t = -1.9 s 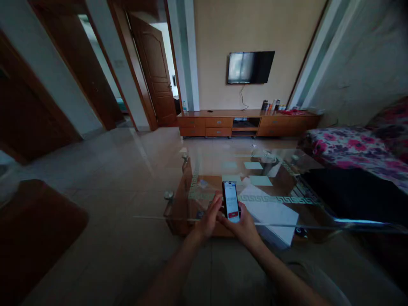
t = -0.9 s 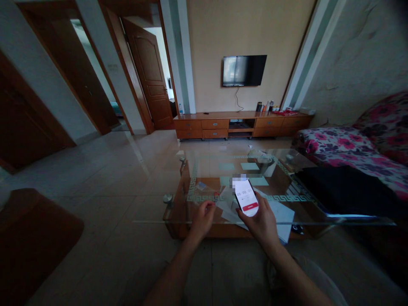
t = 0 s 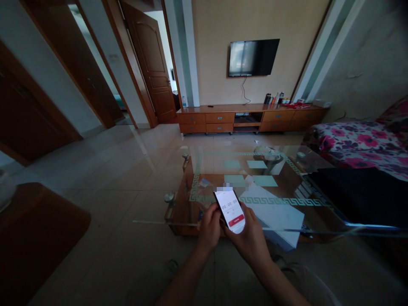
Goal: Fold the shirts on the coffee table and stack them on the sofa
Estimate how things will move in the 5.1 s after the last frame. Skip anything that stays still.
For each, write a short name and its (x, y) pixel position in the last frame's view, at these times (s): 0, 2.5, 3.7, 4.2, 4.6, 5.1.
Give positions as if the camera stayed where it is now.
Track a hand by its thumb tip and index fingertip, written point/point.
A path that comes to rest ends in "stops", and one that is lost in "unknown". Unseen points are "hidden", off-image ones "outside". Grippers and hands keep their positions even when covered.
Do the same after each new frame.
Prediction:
smartphone: (230, 209) (297, 173) hidden hidden hidden hidden
left hand: (220, 210)/(227, 209) (207, 191)/(209, 187) (222, 192)/(224, 191) (227, 194)/(229, 194) (227, 190)/(228, 188) (233, 190)/(234, 189)
right hand: (228, 223)/(235, 205) (292, 177)/(305, 163) (361, 193)/(365, 193) unknown

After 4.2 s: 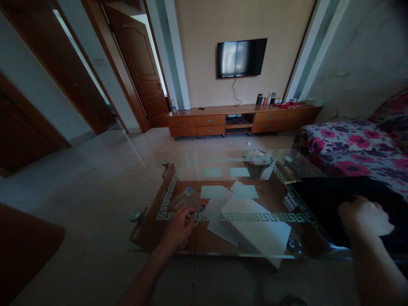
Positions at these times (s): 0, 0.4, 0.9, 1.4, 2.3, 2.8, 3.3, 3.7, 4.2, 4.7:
black garment: (350, 204) (354, 207) (353, 208) (293, 210) (243, 252) (215, 233) (170, 206) (152, 195) stops
black garment with white tag: hidden hidden hidden hidden (348, 214) (348, 214) (348, 214) (355, 215) (337, 214) hidden
left hand: (193, 216)/(197, 215) (192, 211)/(195, 209) (197, 212)/(200, 211) (224, 230)/(225, 209) (236, 239)/(235, 246) (193, 205)/(190, 208) unknown

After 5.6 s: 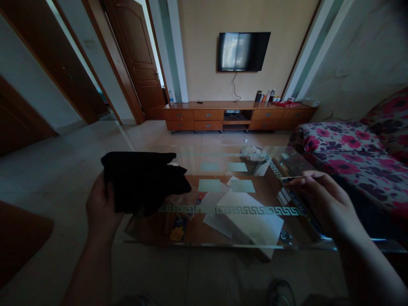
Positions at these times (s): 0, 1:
dark garment: (360, 211) (332, 202)
left hand: (120, 182)/(125, 181) (151, 186)/(143, 178)
right hand: (307, 178)/(306, 175) (322, 188)/(323, 192)

